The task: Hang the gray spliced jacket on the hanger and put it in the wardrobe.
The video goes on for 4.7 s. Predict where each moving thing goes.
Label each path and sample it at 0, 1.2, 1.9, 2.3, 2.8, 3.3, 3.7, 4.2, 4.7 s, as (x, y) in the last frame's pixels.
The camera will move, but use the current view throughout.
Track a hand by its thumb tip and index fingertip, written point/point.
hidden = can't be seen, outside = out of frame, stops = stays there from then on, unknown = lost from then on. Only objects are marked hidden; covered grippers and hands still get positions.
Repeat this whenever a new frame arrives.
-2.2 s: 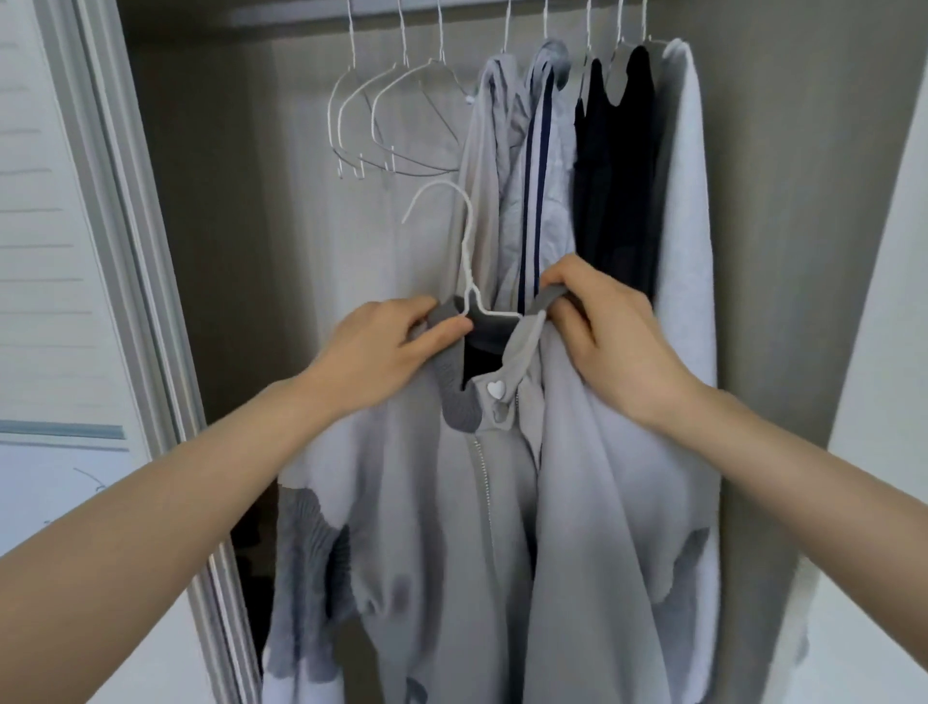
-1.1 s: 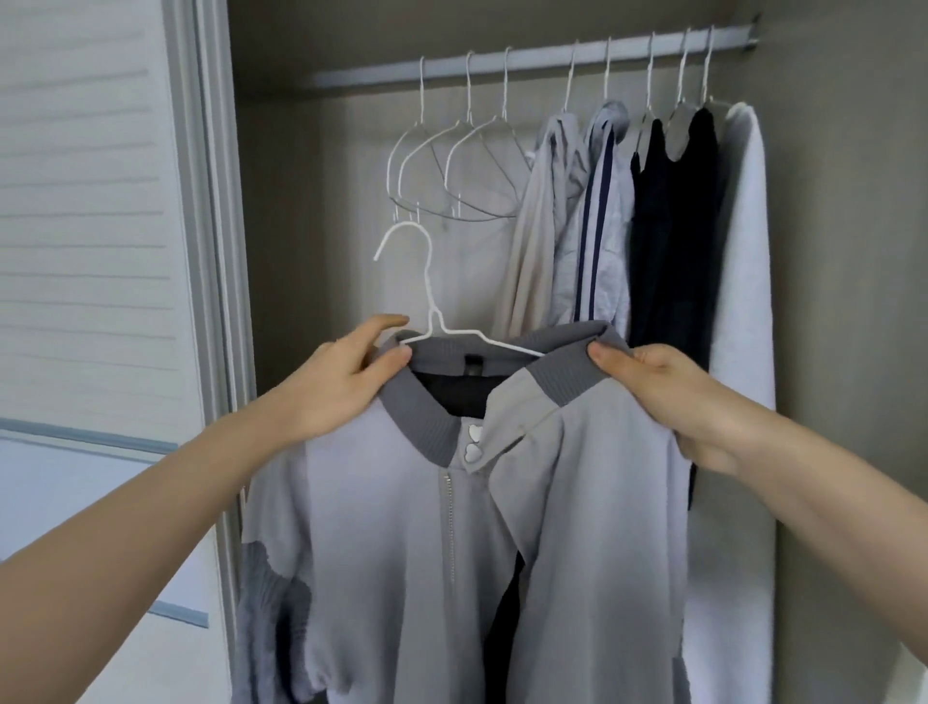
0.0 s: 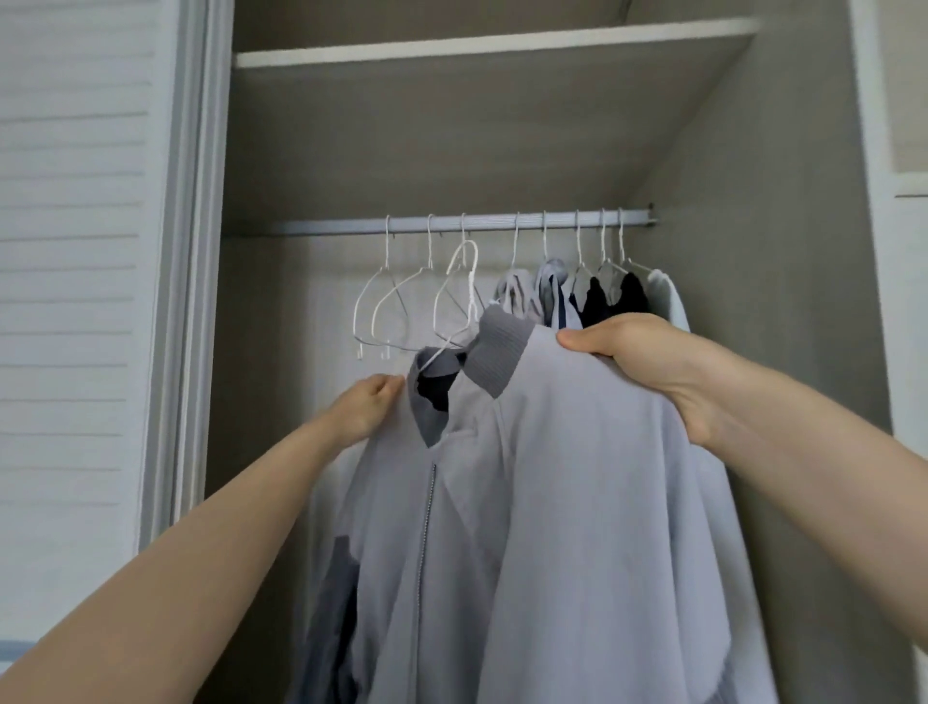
gray spliced jacket: (515, 544) (436, 456) (461, 484) (469, 523) (455, 557) (455, 557) hidden hidden hidden
white wire hanger: (471, 327) (504, 214) (501, 260) (503, 260) (503, 260) hidden hidden hidden hidden
left hand: (401, 374)/(404, 389) (417, 390)/(423, 395) (470, 430)/(450, 414) (444, 512)/(438, 470) (405, 634)/(410, 590) outside unknown
right hand: (557, 345)/(546, 365) (458, 263)/(474, 252) (481, 332)/(485, 295) (457, 419)/(457, 387) (481, 538)/(480, 486) outside unknown

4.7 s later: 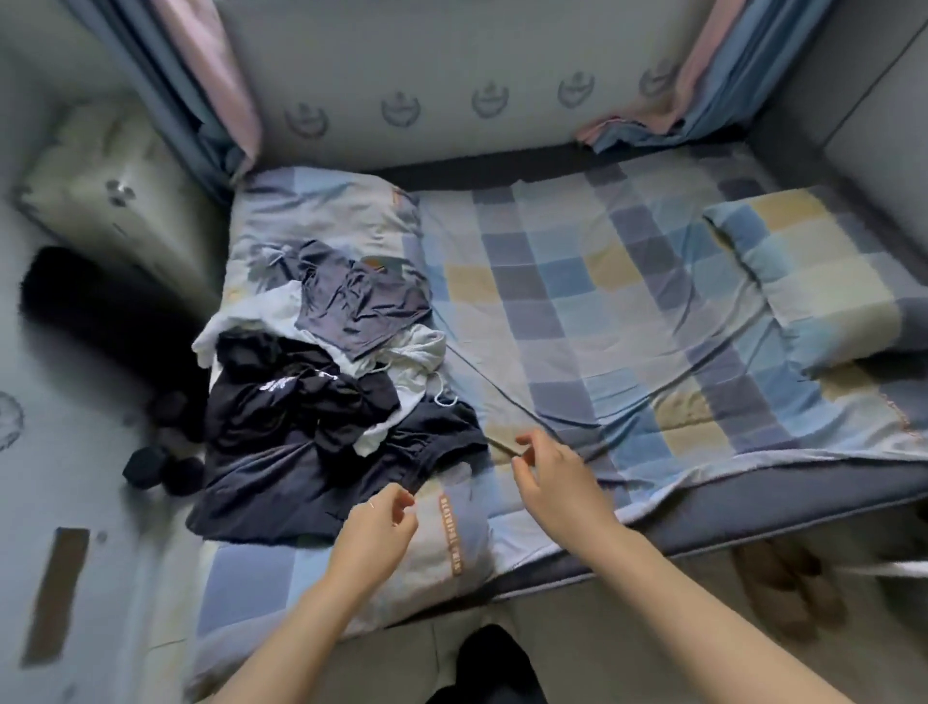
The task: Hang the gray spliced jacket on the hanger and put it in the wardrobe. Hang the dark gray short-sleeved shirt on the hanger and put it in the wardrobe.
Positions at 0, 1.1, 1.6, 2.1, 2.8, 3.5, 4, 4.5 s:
dark gray short-sleeved shirt: (355, 302) (348, 304) (336, 332) (310, 339) (499, 433) (790, 551) outside outside
left hand: (409, 514)/(414, 509) (355, 358)/(350, 348) (369, 399)/(358, 394) (364, 443)/(352, 394) (405, 368)/(416, 378) outside/(924, 408) outside outside
right hand: (518, 455)/(518, 441) (372, 349)/(365, 342) (360, 388)/(373, 388) (368, 379)/(374, 386) (699, 387)/(675, 381) (769, 565)/(760, 540) outside outside

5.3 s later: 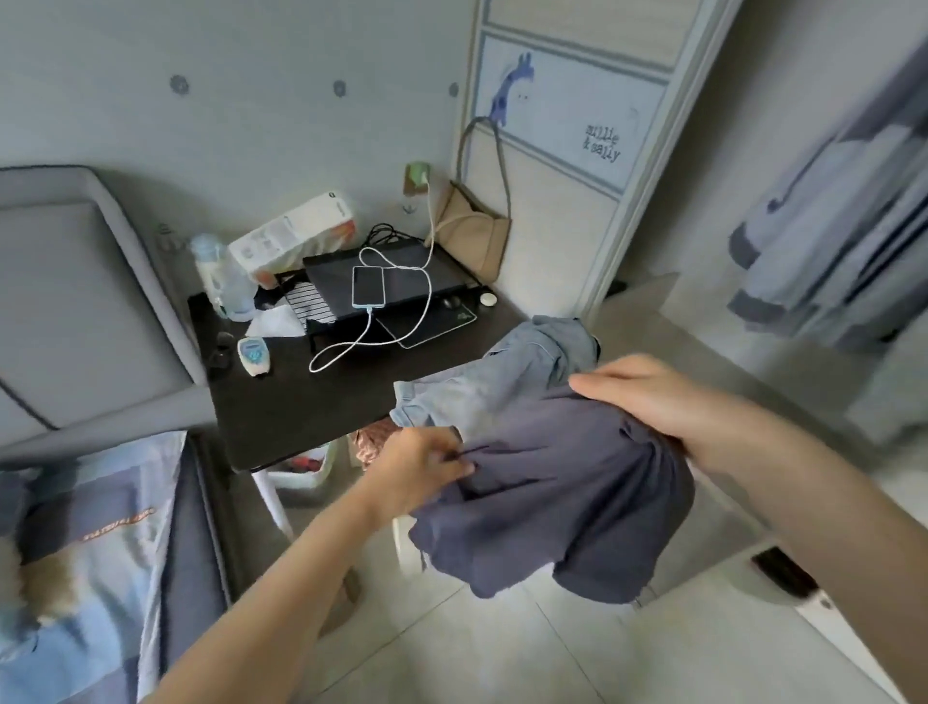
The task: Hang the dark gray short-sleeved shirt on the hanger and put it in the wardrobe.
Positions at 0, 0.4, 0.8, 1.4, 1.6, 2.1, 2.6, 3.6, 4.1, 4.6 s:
dark gray short-sleeved shirt: (558, 494) (613, 452) (708, 416) (830, 393) (826, 366) (755, 299) (717, 249) (794, 268) (770, 261) (722, 272)
left hand: (467, 466)/(453, 466) (545, 291)/(540, 307) (684, 246)/(672, 263) (917, 347)/(874, 289) (829, 314)/(821, 292) (822, 187)/(827, 206) (774, 155)/(781, 167) (744, 258)/(739, 251) (711, 239)/(711, 240) (768, 221)/(781, 223)
right hand: (560, 380)/(562, 407) (649, 463)/(661, 415) (764, 391)/(744, 392) (886, 257)/(888, 237) (907, 239)/(863, 256) (770, 332)/(760, 331) (751, 250)/(744, 258) (892, 193)/(873, 188) (890, 176)/(877, 175) (736, 255)/(751, 249)

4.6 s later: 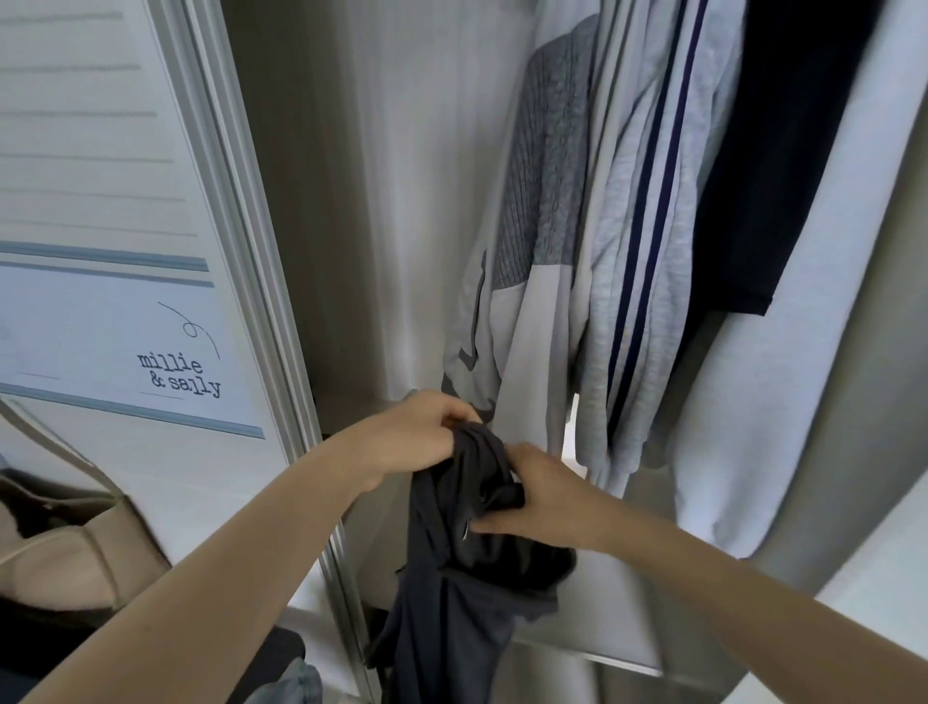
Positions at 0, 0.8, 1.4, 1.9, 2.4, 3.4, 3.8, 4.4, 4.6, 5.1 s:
dark gray short-sleeved shirt: (464, 566) (462, 493) (409, 276) (345, 209) (390, 209) (393, 387) (388, 426) (430, 419) (482, 406) (505, 363)
white wire hanger: hidden outside outside outside outside (555, 177) (551, 283) (517, 300) (500, 313) (499, 265)
left hand: (473, 442)/(492, 447) (389, 375)/(398, 360) (370, 180)/(367, 188) (330, 32)/(339, 64) (357, 30)/(363, 48) (387, 219)/(366, 251) (387, 268)/(372, 286) (426, 238)/(429, 240) (445, 211)/(457, 226) (521, 47)/(472, 149)
right hand: (466, 527)/(475, 476) (551, 366)/(524, 356) (516, 92)/(481, 81) outside outside (628, 97)/(589, 120) (746, 216)/(685, 252) (688, 254)/(646, 283) (645, 272)/(605, 298) (757, 224)/(676, 265)

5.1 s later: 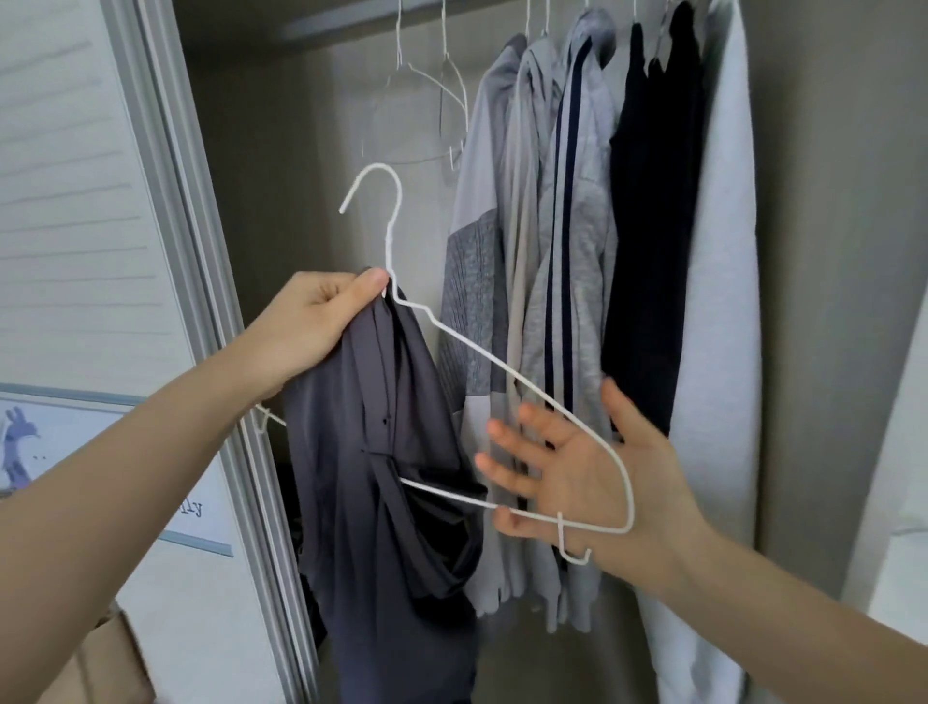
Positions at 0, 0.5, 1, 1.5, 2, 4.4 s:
dark gray short-sleeved shirt: (384, 501) (405, 521) (415, 569) (454, 576) (445, 564) (427, 237)
white wire hanger: (428, 399) (435, 370) (408, 411) (430, 412) (450, 374) (495, 6)
left hand: (385, 266)/(360, 330) (383, 275)/(391, 316) (391, 372)/(330, 402) (417, 375)/(364, 414) (337, 394)/(310, 431) (420, 247)/(431, 252)
right hand: (590, 378)/(507, 420) (443, 636)/(443, 625) (551, 454)/(517, 456) (514, 429)/(538, 485) (532, 392)/(517, 407) (477, 43)/(480, 53)

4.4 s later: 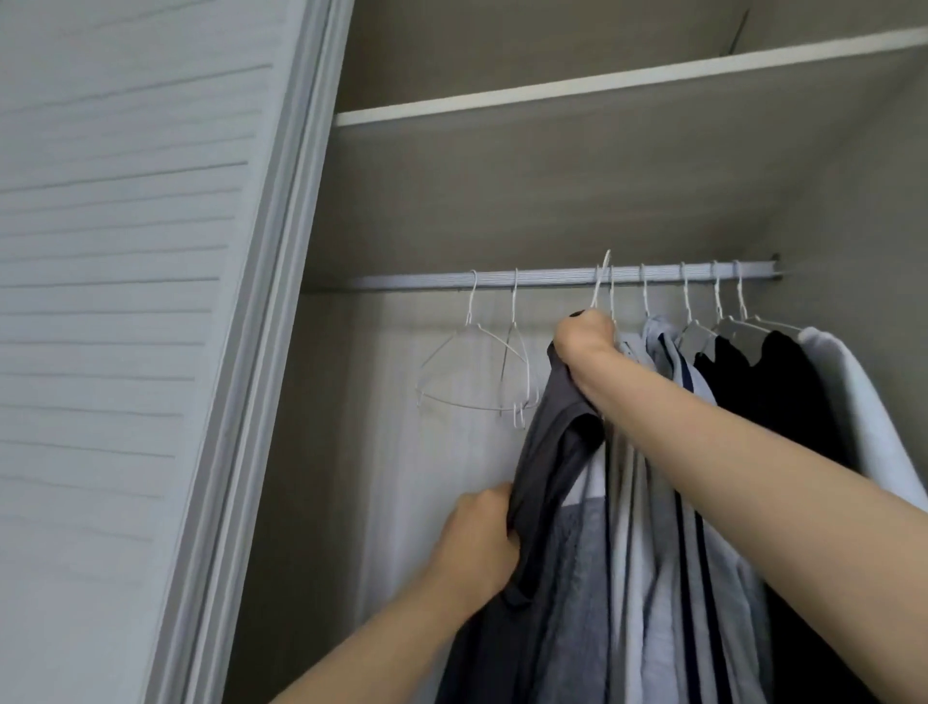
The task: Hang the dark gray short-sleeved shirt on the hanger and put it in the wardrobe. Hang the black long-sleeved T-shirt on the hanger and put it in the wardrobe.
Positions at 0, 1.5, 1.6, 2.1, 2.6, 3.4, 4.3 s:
dark gray short-sleeved shirt: (529, 523) (513, 614) (513, 614) (513, 614) hidden hidden hidden
white wire hanger: (594, 305) (541, 320) (541, 320) hidden hidden hidden hidden
left hand: (500, 522)/(518, 532) (486, 637)/(498, 586) (484, 675)/(498, 612) outside unknown
right hand: (570, 327)/(566, 332) (548, 490)/(543, 414) (546, 523)/(539, 450) outside unknown

